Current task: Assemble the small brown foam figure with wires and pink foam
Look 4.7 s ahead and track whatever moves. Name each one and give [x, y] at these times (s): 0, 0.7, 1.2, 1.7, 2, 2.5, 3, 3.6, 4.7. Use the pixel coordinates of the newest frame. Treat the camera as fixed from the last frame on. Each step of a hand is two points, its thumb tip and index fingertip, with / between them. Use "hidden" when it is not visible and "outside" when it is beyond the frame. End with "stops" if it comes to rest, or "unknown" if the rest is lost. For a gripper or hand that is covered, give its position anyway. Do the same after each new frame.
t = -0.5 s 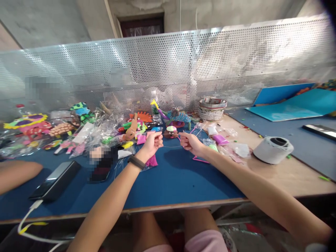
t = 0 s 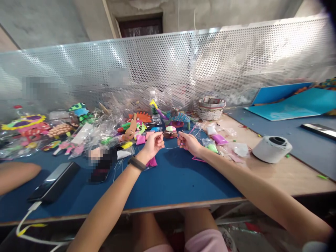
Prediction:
thin curved wire loop: [171, 148] [172, 146] [173, 145] [173, 146] [171, 145] [165, 145] [166, 143] [168, 142] [168, 148]
left hand: [163, 133]/[161, 139] [161, 133]/[161, 137] [161, 133]/[160, 136] [164, 136]/[163, 139] [162, 134]/[162, 137] [160, 133]/[157, 136] [159, 132]/[156, 135] [160, 130]/[157, 137] [159, 130]/[158, 131]
right hand: [179, 131]/[182, 139] [182, 130]/[182, 141] [182, 130]/[182, 139] [182, 130]/[186, 138] [175, 129]/[178, 133] [159, 135]/[163, 133] unknown

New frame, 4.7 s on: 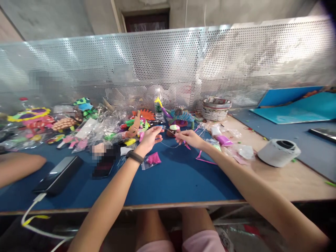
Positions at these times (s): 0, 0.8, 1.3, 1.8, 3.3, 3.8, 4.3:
thin curved wire loop: [171, 147] [172, 147] [174, 149] [161, 154] [164, 150] stops
left hand: [163, 128]/[162, 129] [166, 130]/[160, 137] [170, 135]/[163, 141] [146, 139]/[140, 138] [141, 143]/[141, 139] [144, 141]/[139, 138] unknown
right hand: [176, 134]/[177, 141] [177, 129]/[185, 135] [176, 130]/[182, 136] [172, 140]/[173, 144] [179, 139]/[177, 141] stops

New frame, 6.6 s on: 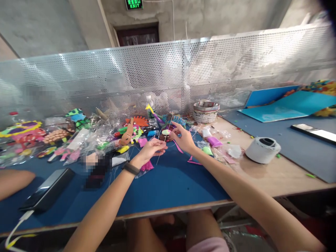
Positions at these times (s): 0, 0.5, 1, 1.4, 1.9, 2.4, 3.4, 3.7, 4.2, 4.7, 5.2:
thin curved wire loop: [169, 147] hidden hidden hidden [171, 153] stops
thin straight wire: [164, 140] [166, 144] [168, 146] [168, 147] [166, 149] [163, 149] [162, 151] stops
left hand: [166, 145]/[165, 145] [169, 148]/[167, 147] [173, 150]/[169, 150] [174, 151]/[169, 152] [169, 143]/[167, 142] [167, 142]/[165, 143] [167, 143]/[166, 136] stops
right hand: [173, 132]/[172, 122] [176, 134]/[168, 124] [173, 133]/[168, 129] [173, 133]/[167, 128] [170, 134]/[163, 129] [172, 134]/[166, 129] [171, 134]/[165, 130] [170, 134]/[166, 131] [169, 135]/[166, 135] [167, 134]/[164, 135] [168, 136]/[163, 136]

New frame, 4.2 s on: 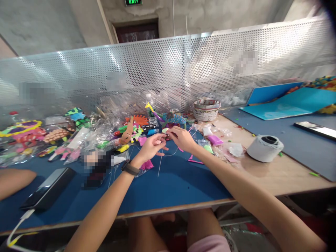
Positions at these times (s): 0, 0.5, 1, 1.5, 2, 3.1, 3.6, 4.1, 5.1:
thin curved wire loop: [173, 153] [172, 153] [171, 153] [172, 153] [173, 153] [173, 154] [174, 153] [166, 127] [167, 127]
left hand: [167, 143]/[166, 136] [166, 142]/[166, 136] [166, 143]/[166, 137] [166, 143]/[165, 134] [167, 143]/[166, 135] [166, 140]/[166, 133] [164, 139]/[164, 133] [155, 132]/[155, 127] [155, 131]/[155, 126]
right hand: [169, 133]/[166, 134] [167, 132]/[164, 134] [168, 135]/[163, 135] [170, 132]/[164, 131] [169, 133]/[164, 132] [168, 133]/[164, 130] [168, 132]/[165, 129] [161, 144]/[159, 140] [157, 149]/[158, 148]

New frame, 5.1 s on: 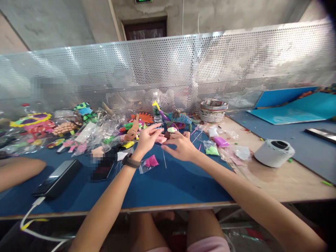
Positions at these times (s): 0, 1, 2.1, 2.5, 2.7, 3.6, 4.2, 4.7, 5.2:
right hand: [164, 147]/[163, 146] [162, 148]/[163, 145] [163, 148]/[160, 148] [162, 149]/[161, 150] [160, 151]/[161, 150] [159, 151]/[163, 150] [163, 149]/[163, 150] [164, 144]/[163, 131] [169, 137]/[162, 144]

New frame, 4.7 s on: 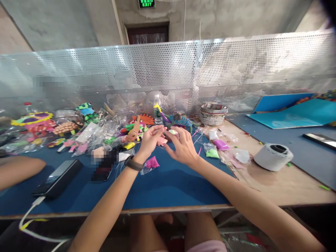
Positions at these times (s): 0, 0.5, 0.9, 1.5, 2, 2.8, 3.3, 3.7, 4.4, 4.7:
thin curved wire loop: [176, 130] [175, 129] [174, 130] [176, 155] [179, 156] [171, 151] [173, 156] [174, 154] [177, 154] [177, 156]
left hand: [164, 129]/[164, 127] [161, 128]/[160, 126] [162, 128]/[162, 127] [171, 136]/[172, 133] [171, 136]/[172, 135] [172, 136]/[172, 134] [172, 139]/[172, 138] stops
right hand: [166, 146]/[165, 133] [171, 138]/[164, 146] [172, 137]/[165, 146] [171, 138]/[167, 137] [171, 138]/[168, 140] [170, 139]/[168, 141] [170, 141]/[169, 147] [174, 141]/[169, 140] [174, 143]/[167, 142] [174, 141]/[168, 139]

